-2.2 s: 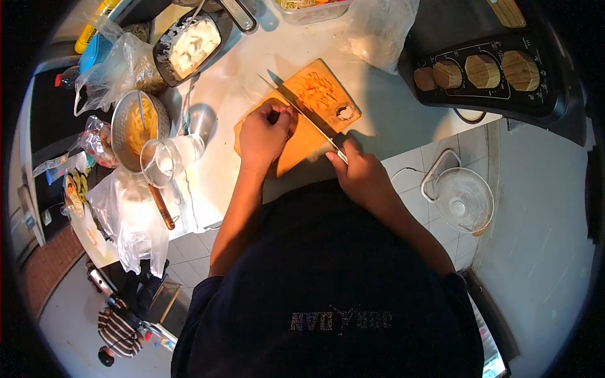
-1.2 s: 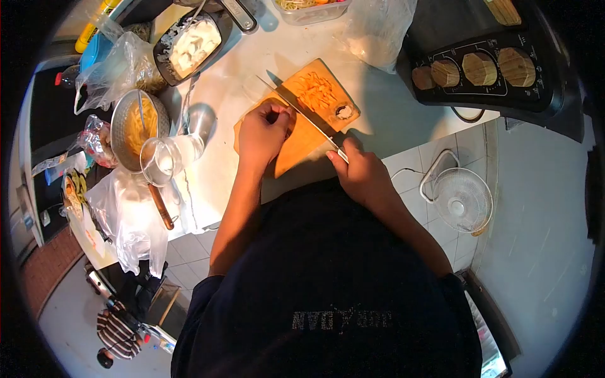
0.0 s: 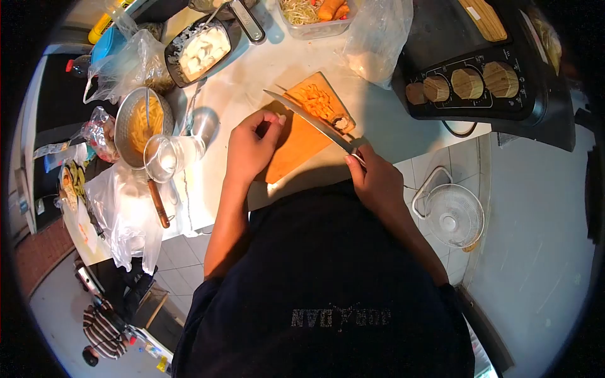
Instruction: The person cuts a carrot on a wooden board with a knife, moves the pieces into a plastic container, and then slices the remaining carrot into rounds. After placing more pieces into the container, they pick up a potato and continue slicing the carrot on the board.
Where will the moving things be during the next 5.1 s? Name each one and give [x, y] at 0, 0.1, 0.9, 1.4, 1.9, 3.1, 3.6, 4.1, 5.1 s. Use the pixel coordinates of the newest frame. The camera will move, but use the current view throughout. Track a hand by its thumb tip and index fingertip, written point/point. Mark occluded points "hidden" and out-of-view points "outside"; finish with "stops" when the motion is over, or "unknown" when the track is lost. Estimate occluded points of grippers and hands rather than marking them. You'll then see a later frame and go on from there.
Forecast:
kitchen knife: [318, 124] [315, 127] [346, 85] [339, 86] [339, 88] [347, 89] stops
brown potato: hidden hidden hidden outside outside outside outside outside [253, 75]
left hand: [282, 120]/[275, 123] [289, 120]/[278, 124] [287, 111]/[283, 96] [293, 113]/[290, 104] [289, 104]/[289, 89] [293, 105]/[302, 84] outside outside [265, 84]/[240, 67]
right hand: [347, 156]/[360, 156] [348, 158]/[360, 156] [365, 120]/[376, 114] [366, 115]/[377, 108] [369, 114]/[381, 104] [311, 120]/[317, 87] [320, 107]/[328, 89] [330, 113]/[337, 95] [321, 126]/[329, 92]

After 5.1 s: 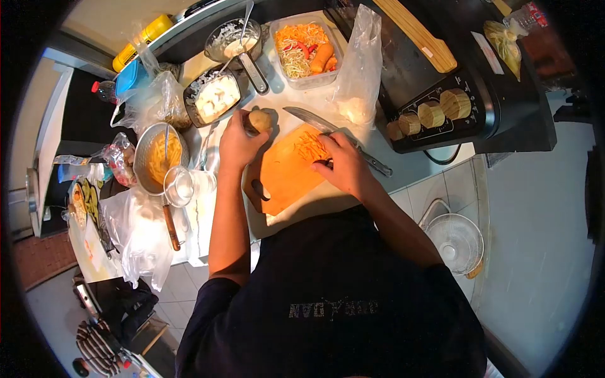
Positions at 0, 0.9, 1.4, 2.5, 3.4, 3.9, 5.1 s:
chopped carrot strips: [309, 146] [306, 149] [304, 153] [307, 136] [298, 31] [299, 34] [312, 151]
brown potato: [259, 121] [264, 133] stops
tall clear plastic cup: [187, 185] [187, 185] [187, 185] [187, 185] [187, 185] [187, 185] [195, 163]
left hand: [269, 129]/[248, 113] [299, 150]/[300, 136] [298, 155]/[299, 144] [294, 135]/[292, 131] [292, 30]/[281, 28] [291, 22]/[284, 23] [207, 145]/[179, 126]
right hand: [316, 164]/[322, 135] [312, 153]/[312, 142] [309, 159]/[312, 148] [306, 141]/[316, 139] [294, 34]/[303, 35] [314, 26]/[311, 16] [294, 60]/[291, 46]

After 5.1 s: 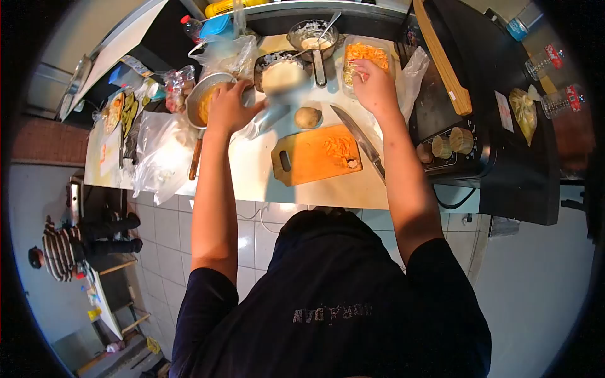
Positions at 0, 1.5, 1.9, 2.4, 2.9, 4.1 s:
tall clear plastic cup: [248, 112] [269, 22] [274, 35] [275, 38] [273, 37] [270, 35]
left hand: [263, 103]/[247, 80] [277, 10]/outside [283, 23]/[274, 9] [285, 28]/[275, 13] [282, 29]/[272, 16] [309, 145]/[308, 142]
right hand: [355, 70]/[357, 59] [350, 101]/[357, 94] [357, 104]/[363, 96] [364, 108]/[370, 101] [367, 111]/[372, 103] [345, 152]/[352, 141]

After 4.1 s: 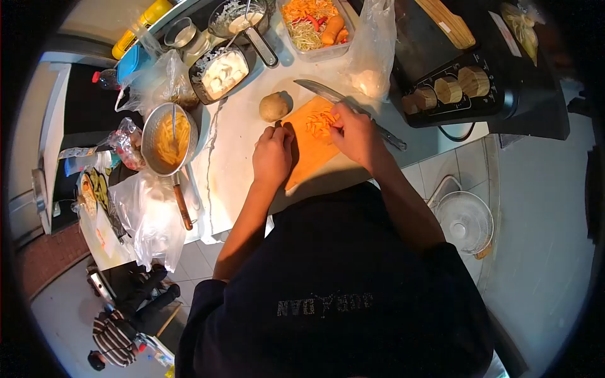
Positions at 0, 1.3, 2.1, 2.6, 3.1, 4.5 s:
chopped carrot strips: [321, 124] [320, 125] [306, 1] [303, 2] [303, 2] [324, 127]
left hand: [290, 137]/[287, 133] [313, 127]/[313, 118] [296, 3]/outside outside [286, 3]/[278, 7] [305, 133]/[308, 119]
right hand: [334, 128]/[336, 113] [324, 126]/[322, 119] [305, 5]/outside outside [312, 7]/outside [330, 138]/[328, 112]

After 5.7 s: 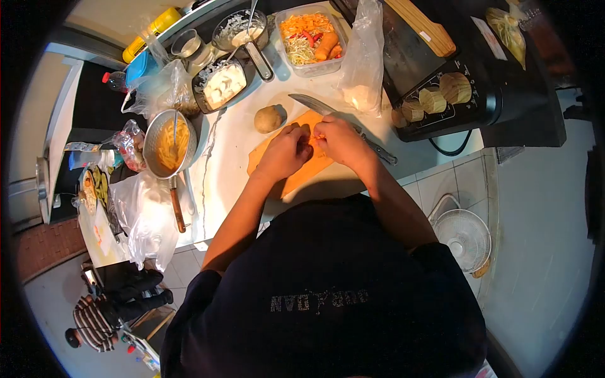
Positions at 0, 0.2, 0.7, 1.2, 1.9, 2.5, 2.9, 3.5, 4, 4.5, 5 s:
chopped carrot strips: [314, 139] [314, 140] [313, 140] [308, 124] [301, 15] [306, 22] [306, 22] [314, 144] [315, 140] [311, 141] [312, 145]
left hand: [310, 144]/[307, 135] [311, 146]/[308, 136] [305, 144]/[302, 138] [298, 132]/[296, 127] [289, 12]/[287, 12] [284, 22]/[280, 23] [295, 34]/[288, 35] [305, 141]/[296, 132] [309, 146]/[298, 142] [299, 146]/[296, 143] [300, 152]/[295, 145]
right hand: [318, 139]/[318, 134] [318, 140]/[319, 134] [319, 142]/[320, 136] [315, 123]/[315, 119] [309, 3]/[314, 2] [308, 20]/[316, 13] [319, 71]/[323, 62] [325, 141]/[323, 126] [318, 142]/[319, 130] [312, 138]/[316, 136] [314, 142]/[319, 137]

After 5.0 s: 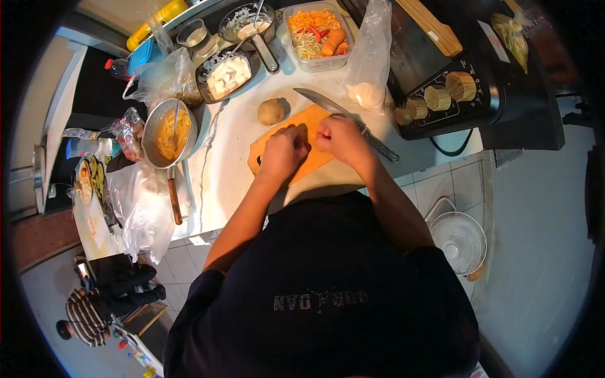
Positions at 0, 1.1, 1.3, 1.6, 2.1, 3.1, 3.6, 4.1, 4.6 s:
chopped carrot strips: [314, 140] [308, 17] [312, 20] stops
left hand: [303, 145]/[298, 138] [295, 0]/outside [291, 5]/[290, 2] [292, 22]/[288, 20] [306, 139]/[298, 134] [313, 132]/[310, 128] [312, 137]/[307, 131] [286, 88]/[282, 84] [295, 0]/outside
right hand: [318, 136]/[322, 131] [323, 2]/[327, 1] [329, 4]/[332, 3] [318, 23]/[328, 22] [330, 139]/[333, 132] [328, 123]/[329, 121] [323, 67]/[323, 66] [320, 7]/[325, 0] [333, 5]/[340, 1]

